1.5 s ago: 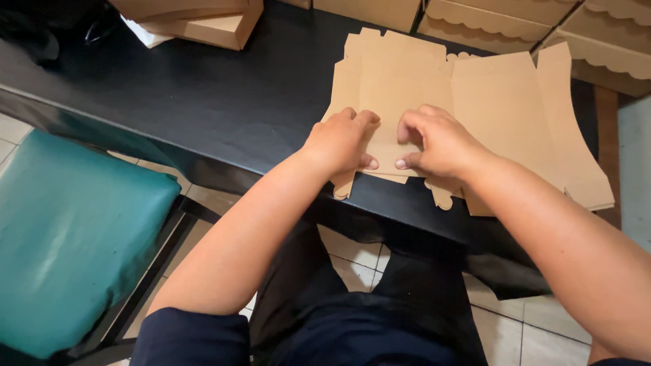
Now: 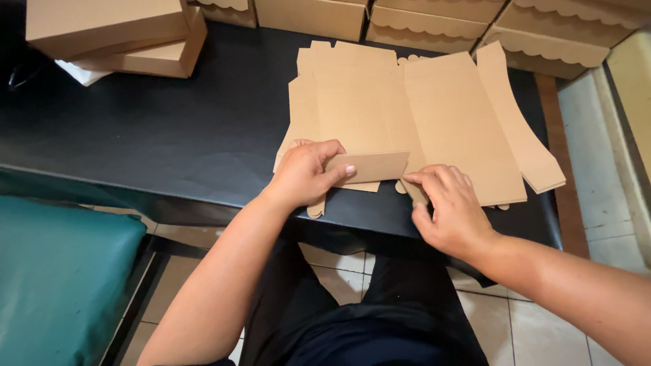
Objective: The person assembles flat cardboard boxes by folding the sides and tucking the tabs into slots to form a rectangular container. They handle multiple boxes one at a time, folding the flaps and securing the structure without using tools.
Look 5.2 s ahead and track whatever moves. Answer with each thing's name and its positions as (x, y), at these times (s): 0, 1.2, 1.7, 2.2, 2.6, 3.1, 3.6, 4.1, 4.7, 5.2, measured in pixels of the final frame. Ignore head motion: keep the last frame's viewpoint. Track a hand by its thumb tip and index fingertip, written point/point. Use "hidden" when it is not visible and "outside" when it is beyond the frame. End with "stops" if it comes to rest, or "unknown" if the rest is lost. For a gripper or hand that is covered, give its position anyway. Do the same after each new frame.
left hand: (354, 170)/(344, 164) (330, 192)/(326, 153) (301, 220)/(315, 182) (319, 195)/(310, 191) (318, 186)/(300, 165) (320, 187)/(315, 181) (330, 174)/(317, 168) (400, 232)/(415, 176) (402, 193)/(400, 152) (397, 166)/(387, 164)
right hand: (420, 207)/(410, 177) (412, 182)/(414, 153) (390, 183)/(388, 171) (390, 184)/(390, 180) (391, 200)/(388, 193) (395, 220)/(387, 187) (412, 179)/(417, 166) (411, 174)/(422, 153) (444, 220)/(444, 164) (461, 212)/(449, 178)

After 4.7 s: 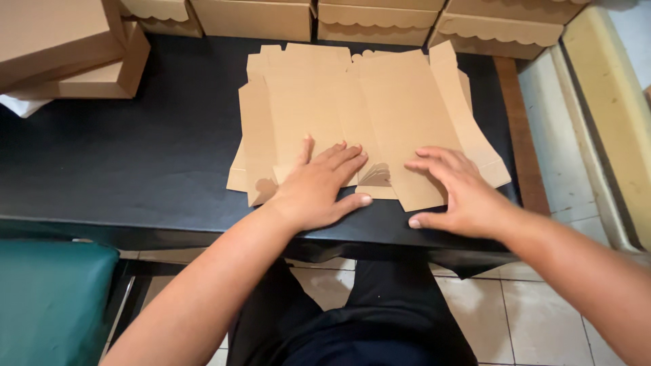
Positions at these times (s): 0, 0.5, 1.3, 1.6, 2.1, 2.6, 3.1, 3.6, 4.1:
bunch of flat brown cardboard box blanks: (363, 124) (363, 126) (360, 122) (357, 120) (353, 121) (353, 120) (353, 120) (351, 119) (357, 116)
left hand: (367, 200)/(362, 156) (359, 172)/(350, 170) (391, 182)/(379, 162) (390, 182)/(380, 147) (411, 179)/(410, 176) (431, 183)/(425, 152) (426, 181)/(424, 172) (428, 179)/(426, 174) (429, 185)/(431, 181)
right hand: (413, 222)/(408, 165) (430, 212)/(414, 179) (415, 170)/(411, 165) (418, 179)/(417, 154) (422, 173)/(434, 157) (478, 206)/(459, 175) (465, 177)/(467, 171) (457, 171)/(468, 152) (460, 168)/(459, 173)

